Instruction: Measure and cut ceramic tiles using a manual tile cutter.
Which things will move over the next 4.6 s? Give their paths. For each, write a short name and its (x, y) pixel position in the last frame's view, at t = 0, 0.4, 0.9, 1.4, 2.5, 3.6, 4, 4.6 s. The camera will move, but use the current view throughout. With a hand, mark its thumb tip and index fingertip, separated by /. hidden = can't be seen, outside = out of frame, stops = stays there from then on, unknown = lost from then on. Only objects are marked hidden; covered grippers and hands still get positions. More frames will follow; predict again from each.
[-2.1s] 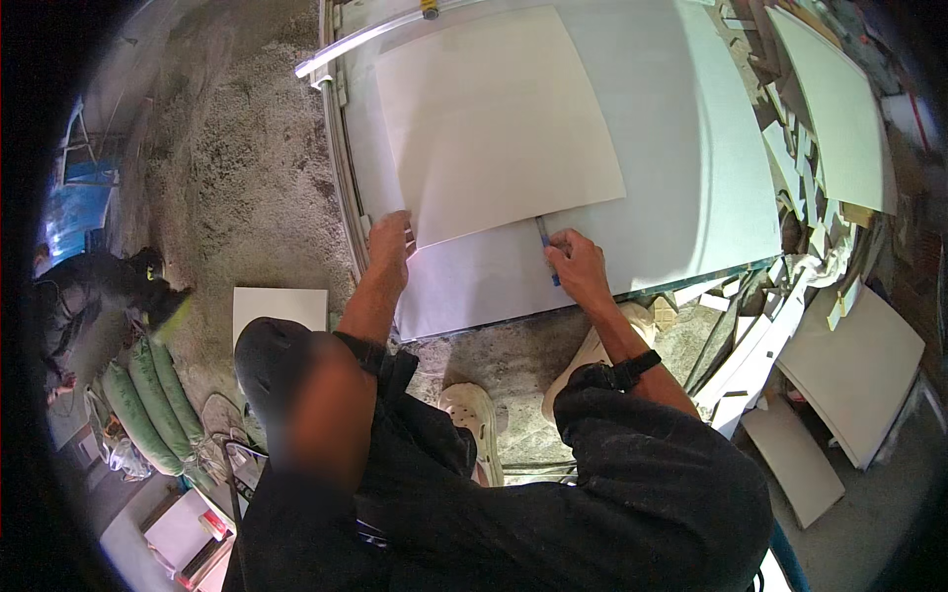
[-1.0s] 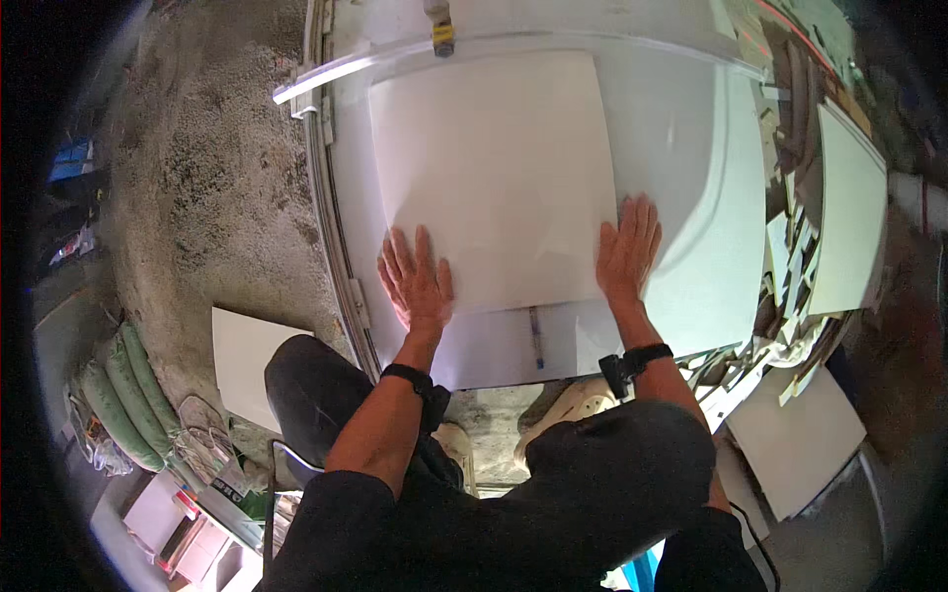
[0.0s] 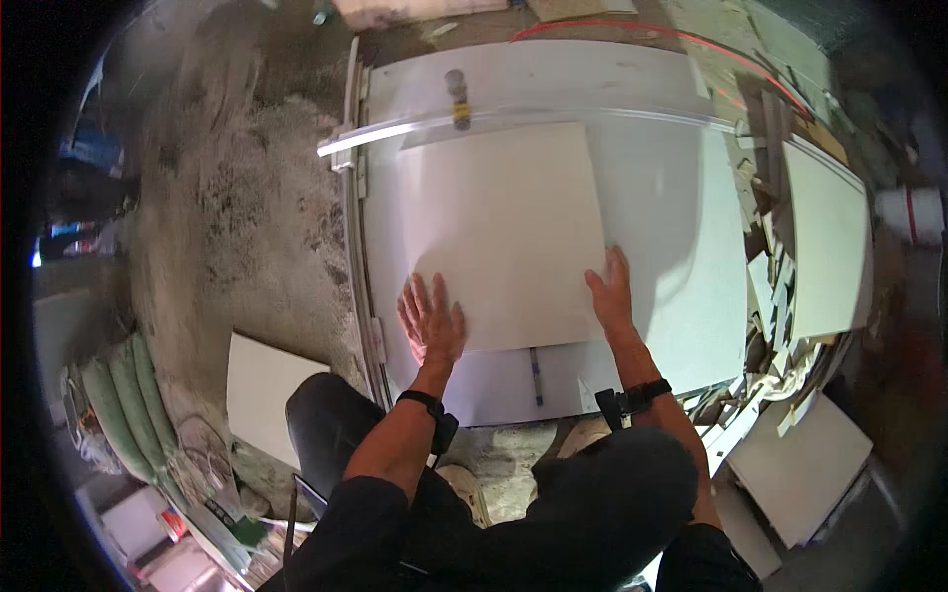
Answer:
smaller white ceramic tile: (504, 234) (466, 251) (466, 251) (466, 251) (466, 251) (461, 251) (481, 270) (730, 477)
narrow white tile strip: hidden (600, 264) (683, 506) (698, 523) (715, 514) stops
left hand: (453, 308)/(433, 278) (431, 277)/(418, 252) (425, 265)/(409, 241) (429, 265)/(414, 240) (450, 299)/(435, 270) (408, 307)/(394, 280) (407, 305)/(404, 288) (639, 428)/(642, 407)
right hand: (590, 273)/(610, 250) (617, 280)/(613, 282) (665, 549)/(654, 548) (693, 545)/(684, 544) (679, 445)/(685, 433) (532, 303)/(527, 298) (524, 300)/(528, 303) (688, 546)/(679, 547)

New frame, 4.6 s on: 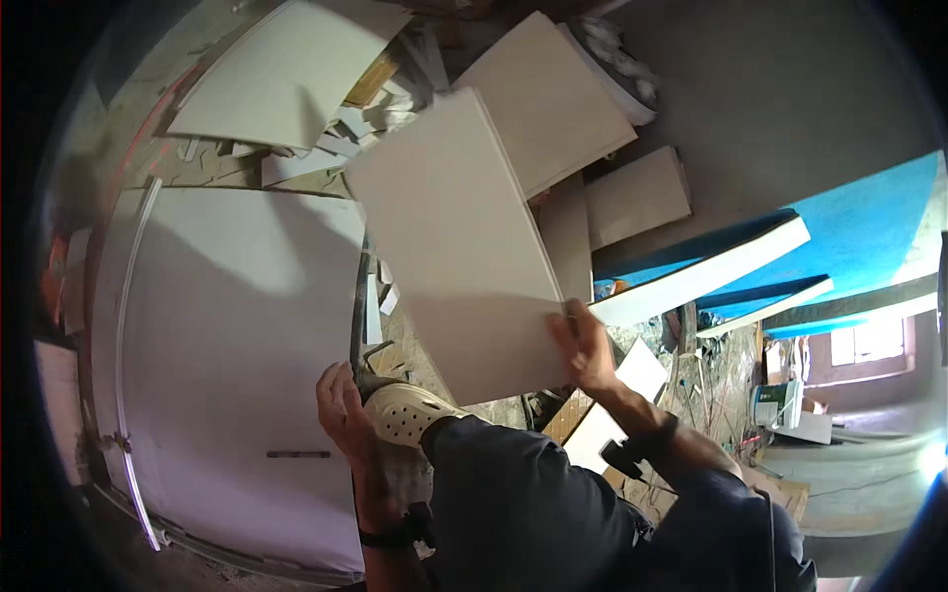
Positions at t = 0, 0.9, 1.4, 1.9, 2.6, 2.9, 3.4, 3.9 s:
blue pen: (298, 454) (298, 454) (298, 454) (298, 454) (281, 444) (321, 412) (437, 360) (452, 368)
smaller white ceramic tile: (459, 252) (598, 257) (575, 256) (566, 254) stops
left hand: (349, 379)/(337, 365) (341, 385)/(337, 375) (305, 402)/(301, 390) (292, 420)/(271, 415) (298, 449)/(269, 432) (322, 411)/(296, 396) (341, 411)/(321, 395) (330, 420)/(316, 405)
right hand: (556, 317)/(561, 324) (638, 287)/(637, 291) (608, 265)/(612, 268) (593, 267)/(604, 242) (326, 323)/(324, 314) (346, 399)/(341, 386) (447, 371)/(446, 358) (327, 156)/(325, 171)

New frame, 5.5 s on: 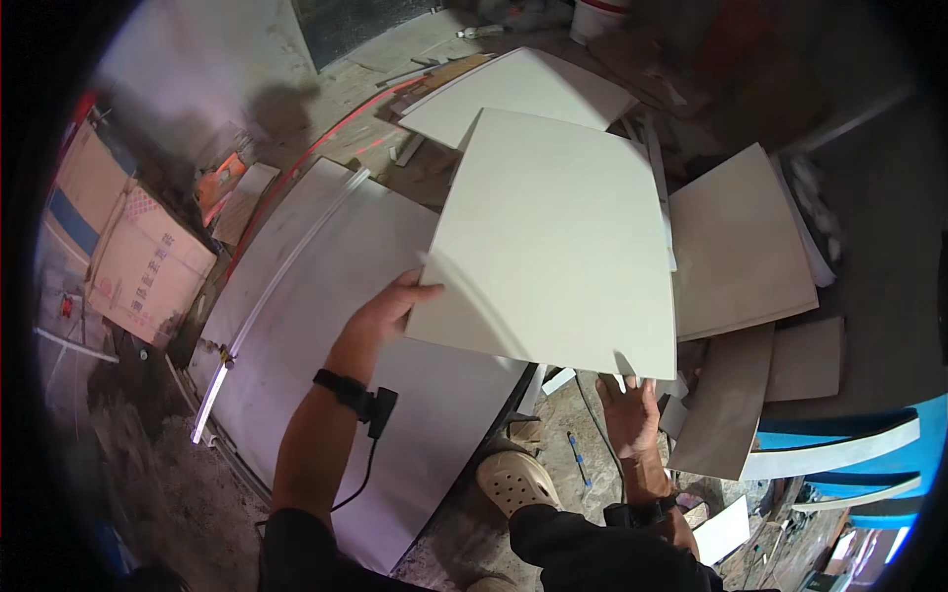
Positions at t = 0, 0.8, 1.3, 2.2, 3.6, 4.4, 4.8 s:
large white ceramic tile: (551, 241) (429, 285) (379, 378) (330, 402) (320, 414) stops
left hand: (443, 290)/(456, 275) (255, 314)/(279, 286) (384, 491)/(378, 476) (373, 499)/(383, 497) (315, 535)/(308, 537) (227, 471)/(217, 467) (205, 420)/(204, 428)
right hand: (655, 379)/(637, 351) (671, 350)/(648, 303) (523, 222)/(512, 222) (367, 242)/(373, 249) (348, 263)/(374, 243) (236, 344)/(248, 316) (232, 375)/(250, 364)

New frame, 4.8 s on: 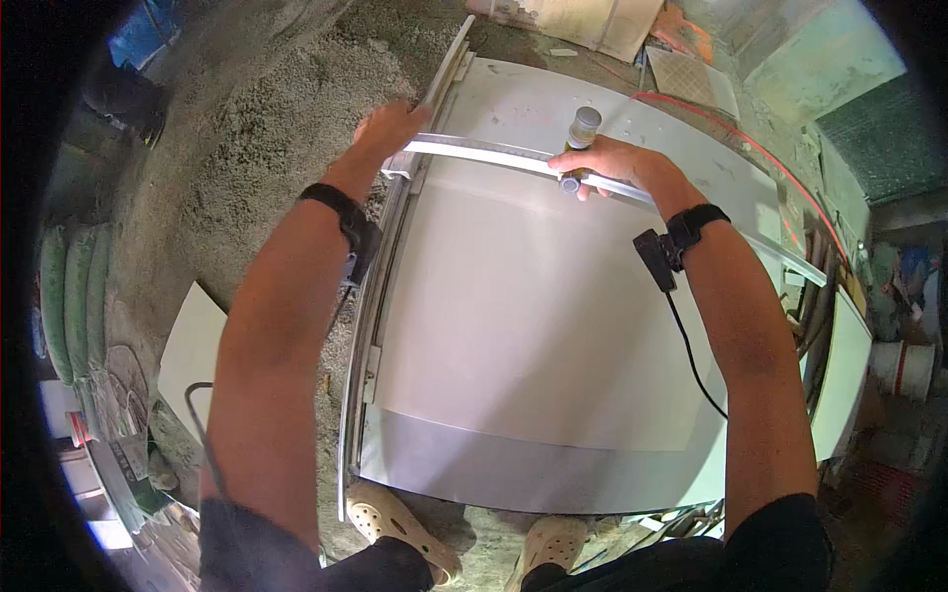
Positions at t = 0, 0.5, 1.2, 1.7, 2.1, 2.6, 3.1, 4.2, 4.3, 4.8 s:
blue pen: hidden hidden hidden hidden hidden hidden hidden (616, 547) (650, 517) (689, 436)
tile cutter sliding bar with scoring head: (573, 172) (572, 185) (570, 190) (574, 190) (538, 341) (499, 465) (561, 166) (572, 140) stops
left hand: (422, 113)/(400, 109) (417, 128)/(403, 140) (411, 136)/(405, 141) (414, 150)/(410, 144) (372, 266)/(369, 269) (343, 399)/(339, 391) (402, 326)/(377, 290) (418, 312)/(395, 271) (417, 312)/(385, 276) (446, 323)/(419, 292)
right hand: (551, 163)/(562, 176) (551, 180)/(563, 189) (549, 178)/(567, 193) (548, 178)/(563, 186) (519, 344)/(544, 296) (480, 477)/(501, 431) (590, 187)/(581, 154) (603, 548)/(608, 547) (644, 515)/(651, 510) (695, 425)/(693, 420)

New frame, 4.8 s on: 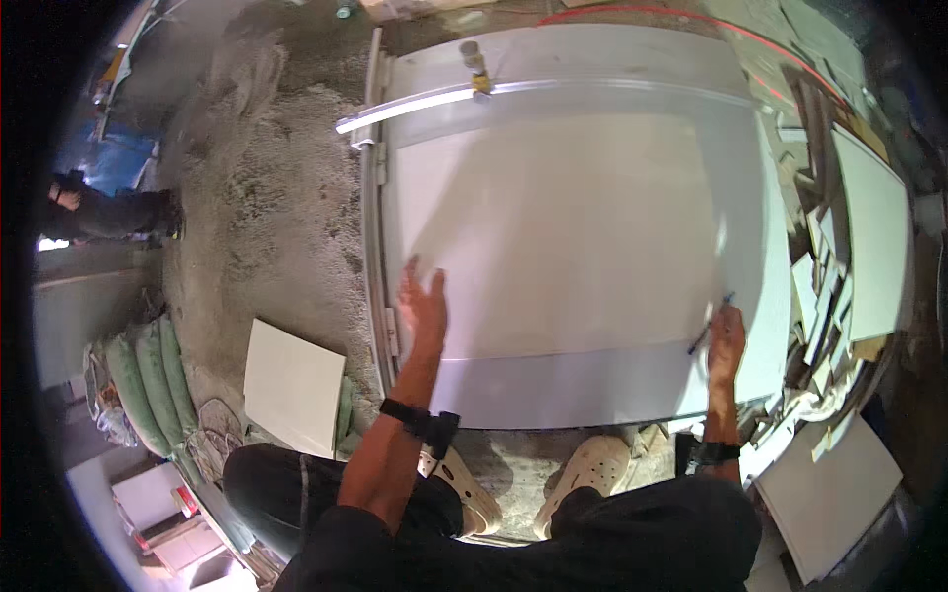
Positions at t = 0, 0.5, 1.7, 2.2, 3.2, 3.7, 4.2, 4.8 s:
blue pen: (709, 324) (732, 318) (564, 386) stops
large white ceramic tile: (560, 237) (587, 234) (584, 238) (580, 241) (580, 236) (577, 233) (470, 211) (549, 221)
white half tile: hidden hidden hidden hidden hidden hidden (627, 215) (738, 292)
left hand: (442, 274)/(416, 257) (446, 323)/(438, 323) (433, 319)/(440, 317) (428, 309)/(419, 298) (461, 312)/(438, 280) (467, 298)/(428, 279) (431, 273)/(428, 267) (692, 404)/(713, 353)
right hand: (720, 313)/(720, 309) (743, 306)/(744, 304) (563, 370)/(569, 373) (562, 366)/(571, 368) (719, 274)/(748, 258) (717, 267)/(746, 254) (687, 279)/(718, 265) (780, 421)/(760, 392)

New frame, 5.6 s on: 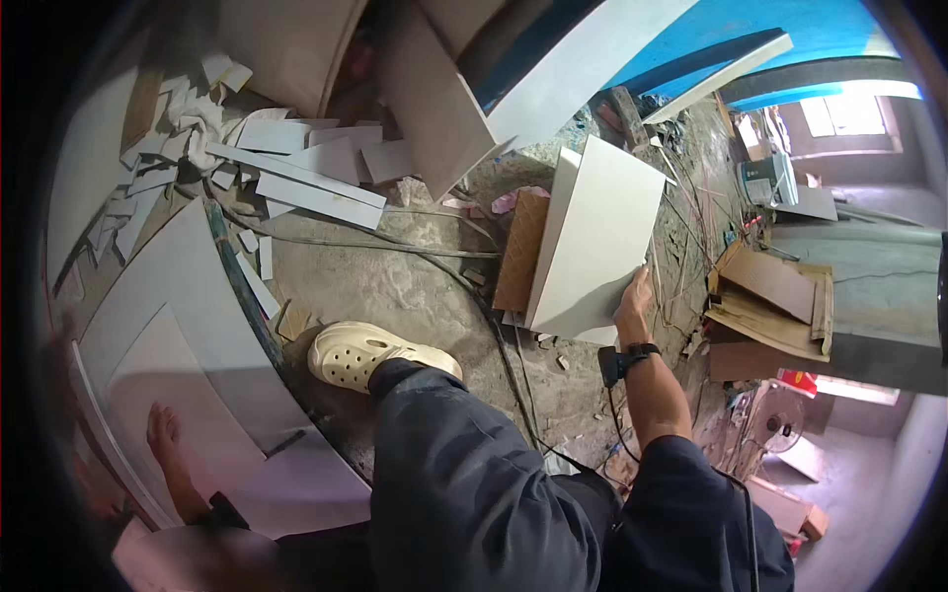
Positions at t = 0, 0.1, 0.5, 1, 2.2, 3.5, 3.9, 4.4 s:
large white ceramic tile: (181, 392) (181, 392) (181, 392) (181, 392) (164, 393) outside outside outside
white half tile: (597, 241) (592, 235) (575, 222) stops
left hand: (157, 413)/(158, 403) (162, 445)/(160, 435) (232, 509)/(238, 510) (225, 487)/(238, 480) (129, 522)/(116, 481) (213, 537)/(204, 523) (209, 534)/(203, 521) (207, 511)/(201, 501)
right hand: (647, 264)/(631, 271) (636, 264)/(618, 268) (613, 254)/(624, 253) (604, 245)/(607, 247) (183, 356)/(159, 357) unknown

